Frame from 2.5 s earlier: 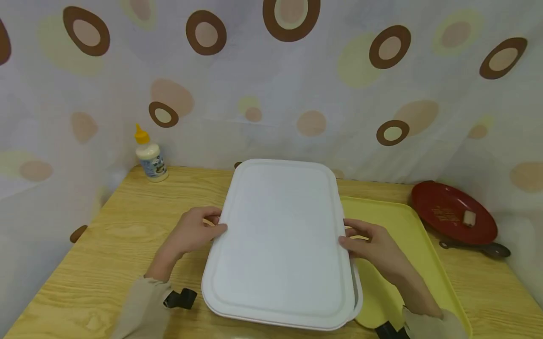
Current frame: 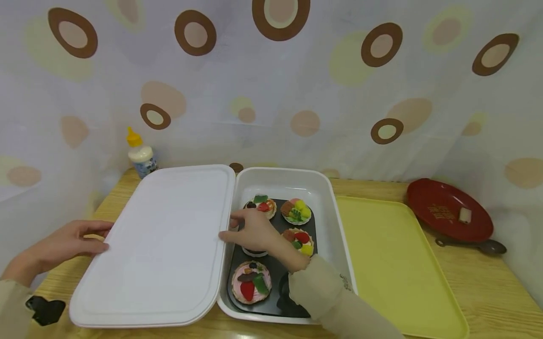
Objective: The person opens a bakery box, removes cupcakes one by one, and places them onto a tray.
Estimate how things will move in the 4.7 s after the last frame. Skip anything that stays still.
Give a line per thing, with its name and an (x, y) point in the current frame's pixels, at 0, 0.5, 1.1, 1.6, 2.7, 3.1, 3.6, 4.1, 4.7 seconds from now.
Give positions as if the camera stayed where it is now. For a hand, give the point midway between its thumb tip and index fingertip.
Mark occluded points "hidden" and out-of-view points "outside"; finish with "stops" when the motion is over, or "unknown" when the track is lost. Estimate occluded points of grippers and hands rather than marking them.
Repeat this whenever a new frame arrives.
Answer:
left hand: (128, 231) (128, 237) (130, 239) (126, 233) (223, 224) (233, 228) (236, 227) stops
right hand: (232, 227) (227, 234) (227, 235) (227, 225) (283, 204) (306, 206) stops

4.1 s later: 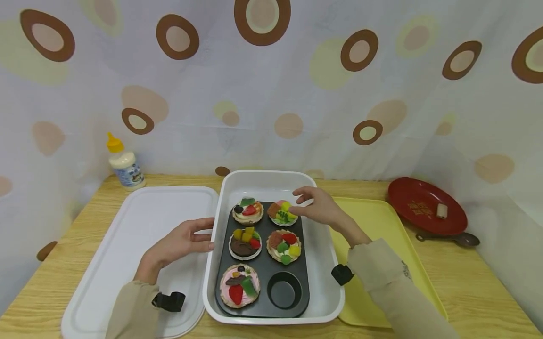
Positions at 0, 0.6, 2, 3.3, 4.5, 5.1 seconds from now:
cupcake with yellow and green fruit in dark cup: (283, 213) (283, 213) (282, 213) (285, 198) (330, 186) (343, 198)
right hand: (297, 201) (296, 205) (289, 213) (292, 198) (333, 186) (344, 197)

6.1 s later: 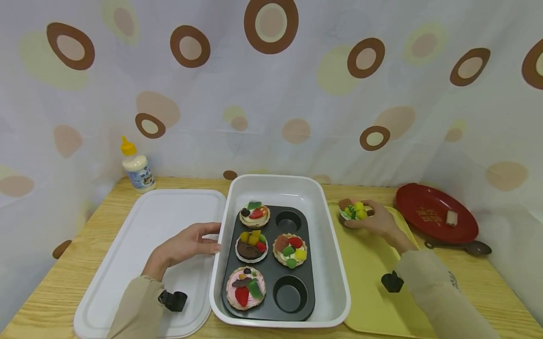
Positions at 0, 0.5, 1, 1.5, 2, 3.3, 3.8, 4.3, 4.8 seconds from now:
cupcake with red, green and yellow fruit in tan cup: (290, 250) (290, 250) (290, 250) (290, 250) (290, 250) (289, 250) (288, 248) (288, 239) (295, 221)
right hand: (356, 210) (365, 198) (337, 191) (299, 213) (292, 235) (297, 247) (296, 246) (297, 237) (303, 219)

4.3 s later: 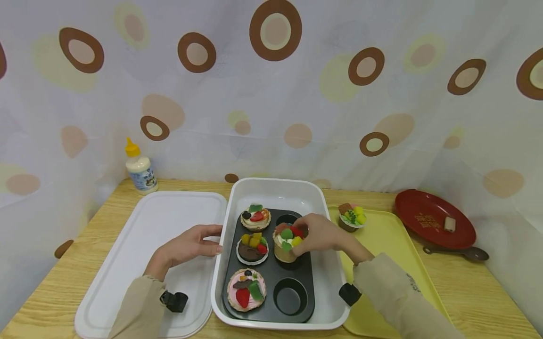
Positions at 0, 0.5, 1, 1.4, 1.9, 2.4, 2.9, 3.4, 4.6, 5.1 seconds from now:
cupcake with red, green and yellow fruit in tan cup: (288, 241) (296, 224) (315, 215) (340, 209) (374, 207) (391, 212) (386, 224) stops
right hand: (297, 240) (303, 222) (320, 214) (340, 207) (374, 202) (393, 211) (389, 224) (389, 223) (290, 207) (274, 206)

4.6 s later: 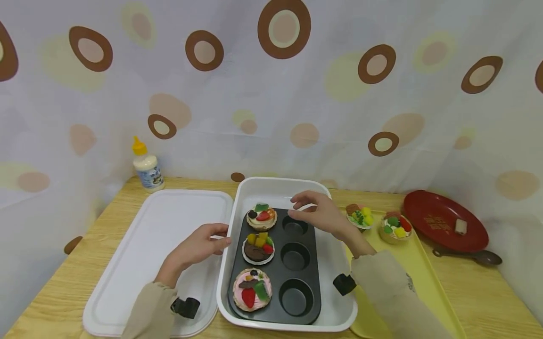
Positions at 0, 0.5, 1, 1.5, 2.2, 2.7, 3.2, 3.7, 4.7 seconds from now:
cream cupcake with strawberry, blackberry and leaf: (261, 218) (261, 218) (261, 218) (262, 216) (262, 217) (262, 217) (265, 212) (272, 202) (323, 207)
right hand: (297, 207) (280, 206) (271, 212) (269, 216) (271, 216) (271, 216) (274, 211) (280, 201) (328, 205)

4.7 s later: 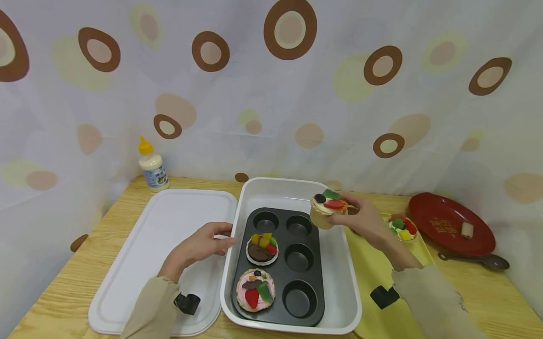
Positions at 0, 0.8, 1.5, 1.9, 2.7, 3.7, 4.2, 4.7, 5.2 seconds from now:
cream cupcake with strawberry, blackberry and leaf: (327, 208) (369, 228) (370, 247) stops
right hand: (332, 206) (372, 226) (376, 243) (374, 245) (381, 235) (281, 209) (270, 229) (267, 242) (270, 246)

